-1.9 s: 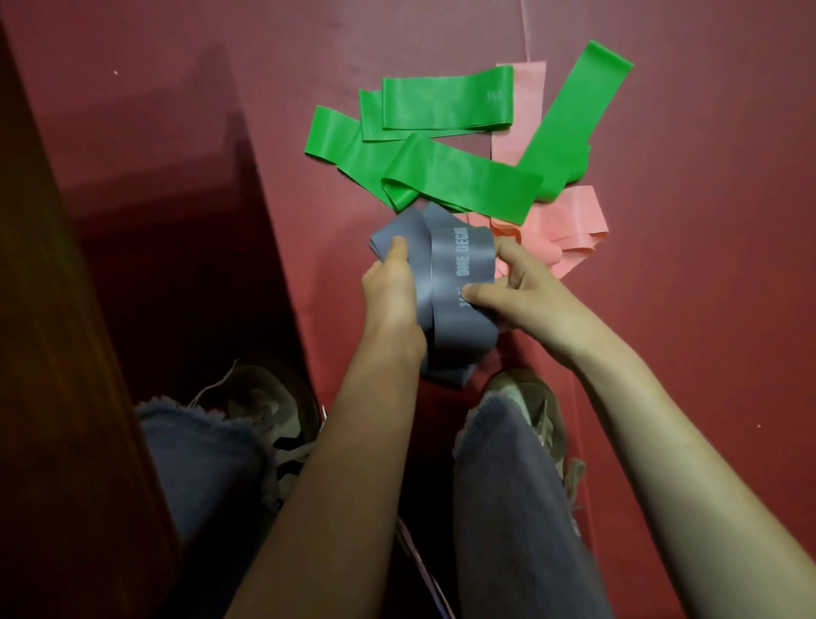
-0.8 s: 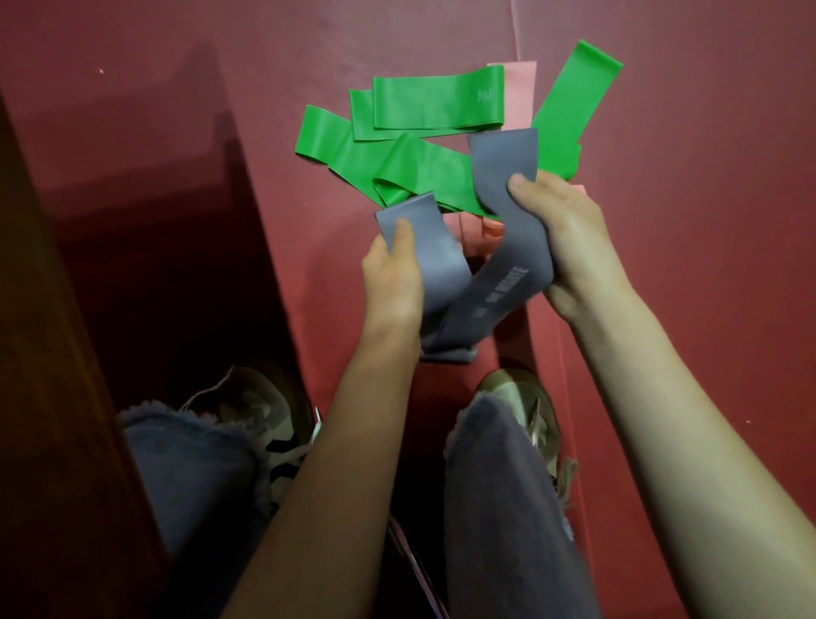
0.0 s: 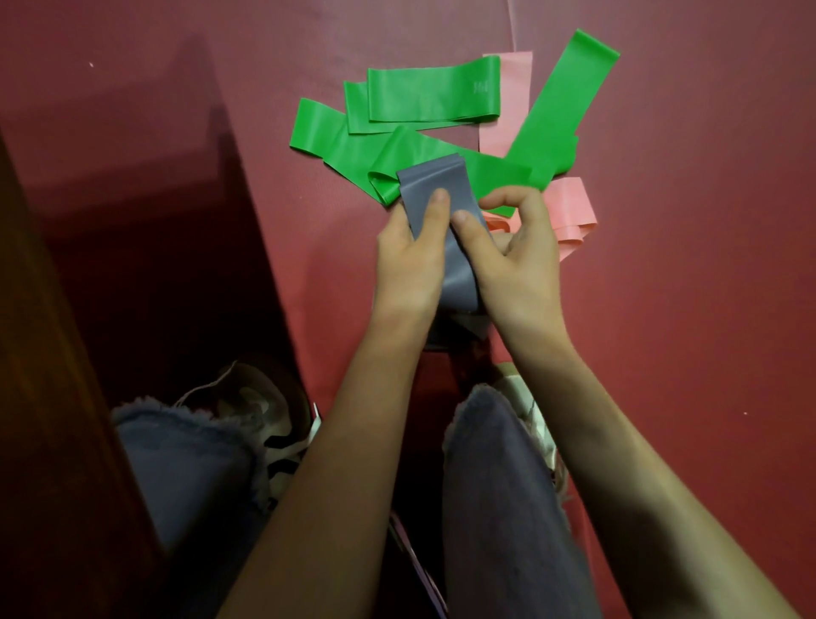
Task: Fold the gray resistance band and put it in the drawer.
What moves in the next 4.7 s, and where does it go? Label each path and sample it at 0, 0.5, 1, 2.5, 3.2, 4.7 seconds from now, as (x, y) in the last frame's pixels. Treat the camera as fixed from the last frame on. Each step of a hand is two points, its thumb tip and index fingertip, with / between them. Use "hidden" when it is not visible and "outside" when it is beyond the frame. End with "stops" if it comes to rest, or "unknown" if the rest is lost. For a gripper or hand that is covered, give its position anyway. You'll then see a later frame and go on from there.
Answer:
gray resistance bands: (449, 236) (435, 230) (473, 242) (531, 107) (499, 238) (515, 245)
left hand: (439, 192)/(447, 187) (423, 193)/(432, 198) (466, 193)/(457, 185) (559, 178)/(573, 162) (461, 197)/(522, 200) (536, 213)/(545, 186)
right hand: (451, 207)/(471, 189) (438, 213)/(458, 209) (472, 199)/(485, 169) (545, 56)/outside (518, 214)/(519, 186) (546, 184)/(536, 147)

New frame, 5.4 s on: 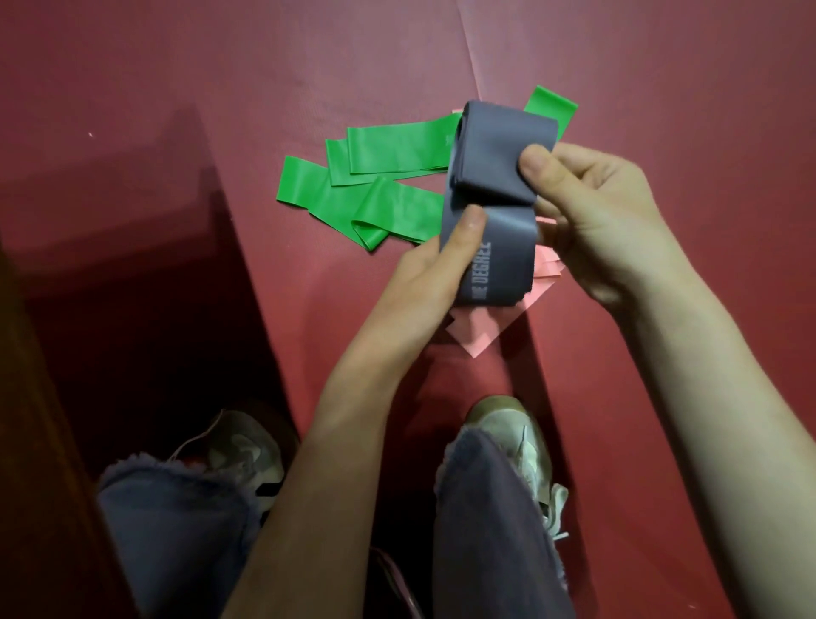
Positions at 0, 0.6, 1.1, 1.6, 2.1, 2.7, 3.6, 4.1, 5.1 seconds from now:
gray resistance bands: (497, 202) (473, 270) (477, 248) (482, 263) (476, 279) (491, 302) (465, 284) (449, 283) hidden
left hand: (493, 207)/(522, 232) (454, 186)/(504, 219) (491, 242)/(484, 219) (498, 241)/(490, 213) (412, 218)/(489, 267) (484, 277)/(485, 272) (436, 248)/(446, 241) (420, 239)/(441, 245) unknown
right hand: (514, 156)/(498, 159) (493, 254)/(479, 201) (482, 280)/(465, 267) (486, 259)/(477, 272) (487, 298)/(481, 219) (515, 266)/(493, 221) (472, 246)/(438, 256) (471, 254)/(433, 251) unknown

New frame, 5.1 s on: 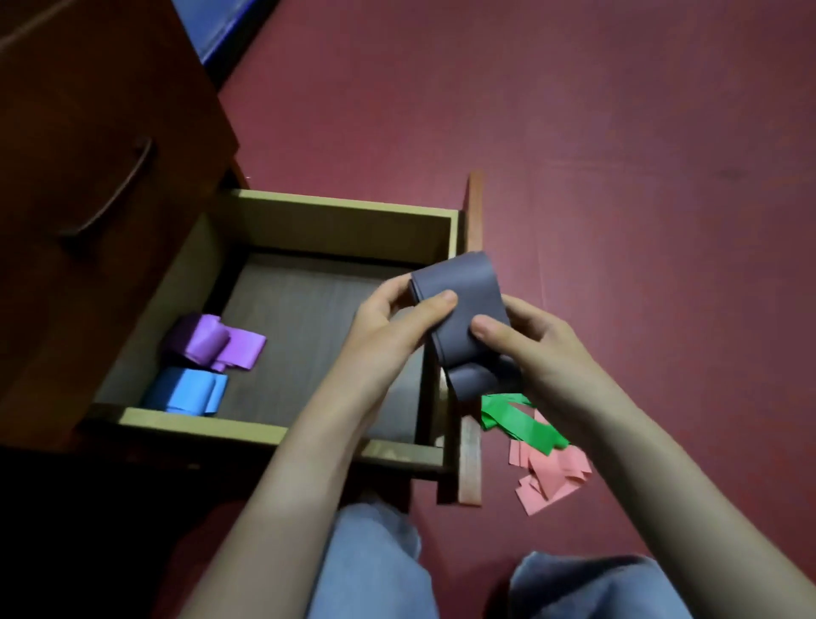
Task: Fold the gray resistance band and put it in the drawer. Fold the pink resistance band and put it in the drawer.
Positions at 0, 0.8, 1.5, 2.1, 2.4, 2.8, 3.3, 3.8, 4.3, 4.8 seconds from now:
gray resistance bands: (464, 319) (229, 294) (227, 288) (271, 300) hidden hidden hidden hidden hidden hidden
pink resistance bands: (548, 472) (548, 472) (548, 472) (548, 472) (548, 472) (548, 472) (554, 439) (552, 437) (567, 432) (541, 442)
left hand: (448, 296)/(440, 274) (201, 297)/(209, 276) (251, 306)/(237, 291) (590, 367)/(599, 362) (564, 418)/(578, 413) (552, 448)/(557, 442) (514, 467)/(516, 462) (530, 450)/(539, 455) (543, 477)/(554, 472) (517, 440)/(532, 444)
right hand: (456, 328)/(446, 300) (239, 296)/(237, 287) (266, 292)/(274, 277) (598, 377)/(581, 359) (610, 436)/(602, 425) (569, 467)/(561, 458) (540, 468)/(539, 462) (533, 485)/(522, 470) (556, 436)/(551, 429) (517, 489)/(518, 465)

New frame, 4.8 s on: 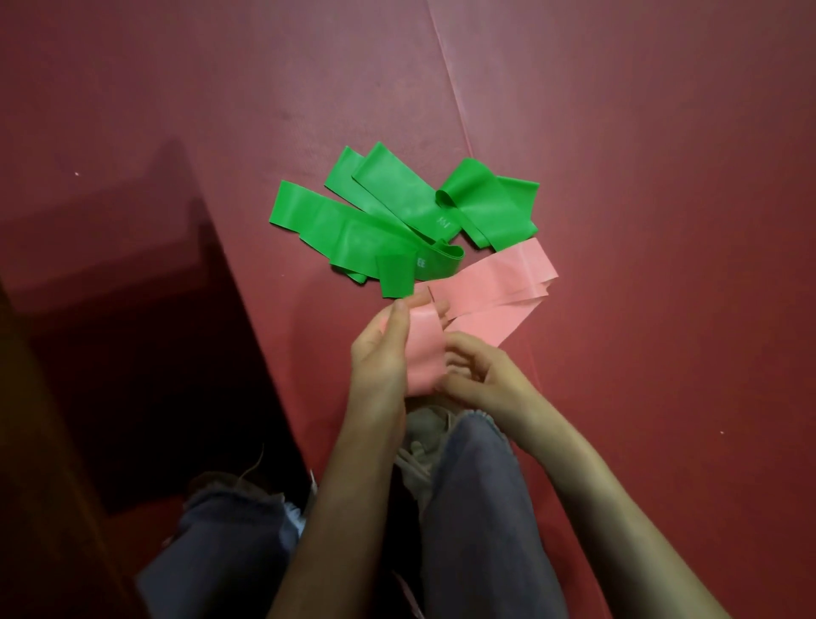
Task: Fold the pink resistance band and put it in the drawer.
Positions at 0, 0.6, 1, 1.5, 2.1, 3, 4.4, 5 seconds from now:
pink resistance bands: (426, 345) (419, 337) (413, 332) (410, 309) (389, 311) (379, 334) (411, 297) (400, 297)
left hand: (406, 299)/(436, 296) (407, 324)/(393, 294) (402, 321)/(422, 309) (388, 281)/(405, 269) (343, 273)/(376, 278) (311, 287)/(338, 292) (350, 254)/(377, 254) (349, 247)/(384, 257)
right hand: (431, 382)/(416, 354) (451, 307)/(433, 279) (451, 284)/(453, 280) (397, 309)/(416, 273) (405, 329)/(411, 306) (421, 299)/(415, 273) (445, 292)/(428, 265) (389, 289)/(379, 267)

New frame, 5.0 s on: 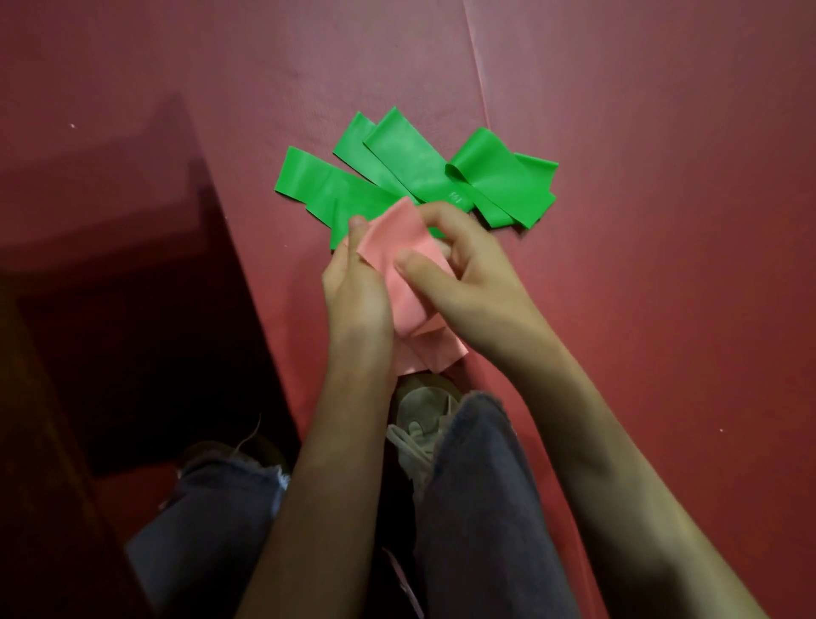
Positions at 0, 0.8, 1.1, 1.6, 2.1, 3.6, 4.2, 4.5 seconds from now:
pink resistance bands: (408, 271) (424, 249) (429, 200) (469, 193) (452, 248) (480, 264) (464, 256) (489, 244)
left hand: (356, 215)/(394, 227) (390, 163)/(406, 164) (412, 153)/(434, 158) (459, 226)/(456, 194) (425, 233)/(454, 242) (446, 229)/(478, 248) (479, 247)/(475, 235) (462, 222)/(479, 241)
right hand: (398, 260)/(389, 235) (429, 311)/(425, 322) (455, 293)/(457, 220) (462, 204)/(476, 167) (461, 239)/(445, 207) (497, 234)/(489, 193) (467, 262)/(464, 272) (495, 244)/(502, 225)

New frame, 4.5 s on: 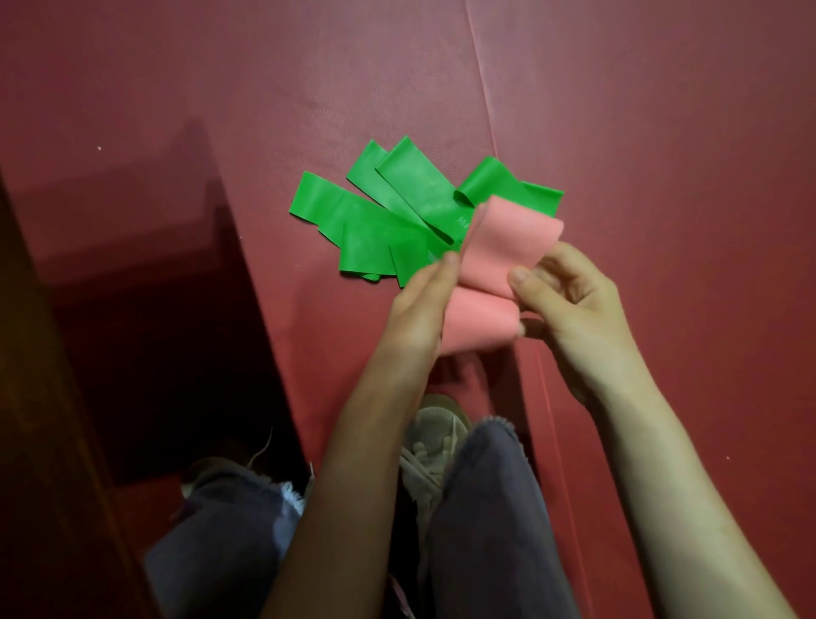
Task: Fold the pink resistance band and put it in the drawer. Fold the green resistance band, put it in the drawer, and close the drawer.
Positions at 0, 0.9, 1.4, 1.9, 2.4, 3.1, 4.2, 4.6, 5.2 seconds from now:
pink resistance bands: (495, 271) (478, 301) (540, 246) hidden hidden hidden hidden hidden hidden
left hand: (469, 249)/(485, 267) (471, 276)/(484, 284) (539, 235)/(545, 213) unknown
right hand: (501, 271)/(508, 254) (514, 287)/(512, 264) (548, 240)/(530, 239) unknown

